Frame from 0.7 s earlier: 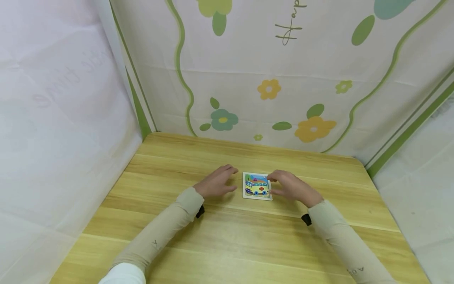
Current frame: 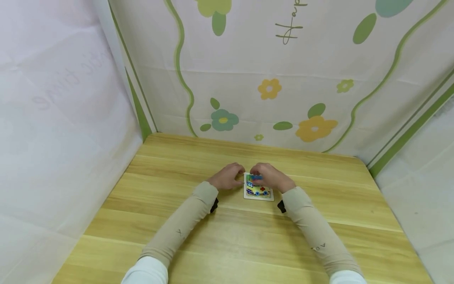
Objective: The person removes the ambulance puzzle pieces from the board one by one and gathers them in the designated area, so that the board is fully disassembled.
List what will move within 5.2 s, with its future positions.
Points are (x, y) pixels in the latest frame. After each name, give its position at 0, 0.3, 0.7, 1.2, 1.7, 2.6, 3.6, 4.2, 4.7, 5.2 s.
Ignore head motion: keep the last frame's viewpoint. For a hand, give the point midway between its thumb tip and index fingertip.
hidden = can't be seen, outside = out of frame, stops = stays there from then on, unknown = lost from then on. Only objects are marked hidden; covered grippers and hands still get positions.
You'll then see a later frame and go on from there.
green tree puzzle piece: (249, 178) (249, 178) (249, 179) (250, 179) (250, 178) (250, 177) (255, 176) (282, 176) (285, 181) (285, 180)
right hand: (251, 180) (250, 180) (250, 180) (252, 179) (253, 179) (253, 178) (257, 172) (286, 173) (288, 177) (287, 177)

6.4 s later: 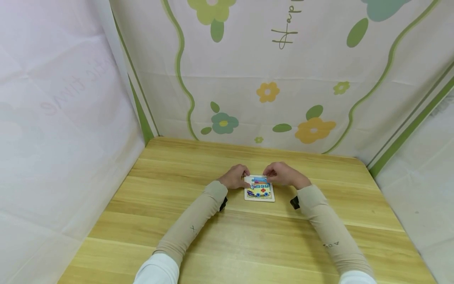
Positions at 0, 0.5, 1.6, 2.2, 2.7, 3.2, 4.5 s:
blue sky and red roof puzzle piece: (258, 181) (258, 181) (259, 180) (259, 180) (258, 180) (256, 179) (274, 175)
right hand: (266, 179) (260, 183) (261, 183) (261, 183) (260, 182) (261, 179) (278, 175)

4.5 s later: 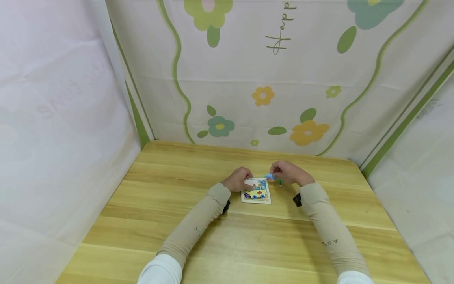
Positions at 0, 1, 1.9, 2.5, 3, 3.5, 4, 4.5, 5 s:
blue sky and red roof puzzle piece: (270, 177) (292, 183) (292, 184) hidden hidden hidden hidden hidden hidden
right hand: (274, 177) (297, 181) (296, 183) (280, 181) (265, 184) (263, 186) (263, 187) (264, 182) (265, 180)

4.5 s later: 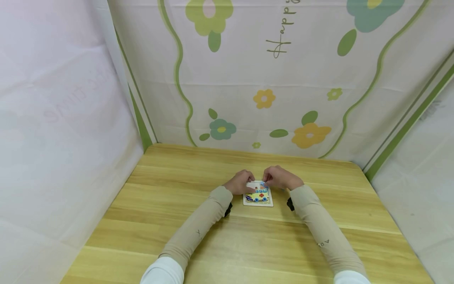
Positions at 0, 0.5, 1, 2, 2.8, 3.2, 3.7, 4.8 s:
blue corner puzzle piece: (265, 185) (265, 185) (281, 185) (309, 187) stops
left hand: (255, 187) (255, 187) (255, 187) (255, 187) (255, 187) (254, 187) (248, 193) (249, 195)
right hand: (265, 185) (266, 183) (283, 182) (311, 184) (309, 185) (304, 183) (271, 188) (251, 196)

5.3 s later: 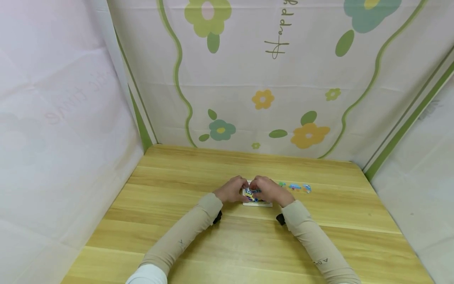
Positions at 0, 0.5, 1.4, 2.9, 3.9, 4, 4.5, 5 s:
ambulance windshield puzzle piece: (248, 192) (249, 192) (250, 191) (285, 196) stops
right hand: (251, 194) (251, 191) (253, 190) (289, 194) (267, 188) (263, 189) (259, 191) (258, 192)

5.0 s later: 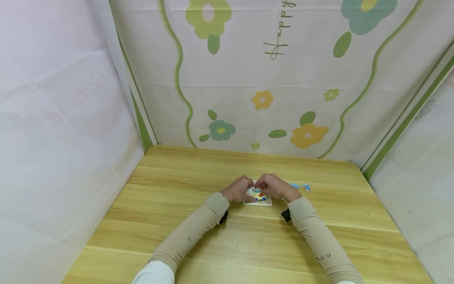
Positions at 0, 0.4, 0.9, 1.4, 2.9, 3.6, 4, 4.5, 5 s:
yellow ambulance center puzzle piece: (257, 192) (257, 192) (258, 192) (258, 192) (293, 191) (299, 197) stops
right hand: (258, 191) (258, 189) (258, 190) (257, 188) (296, 188) (301, 192) (300, 193) stops

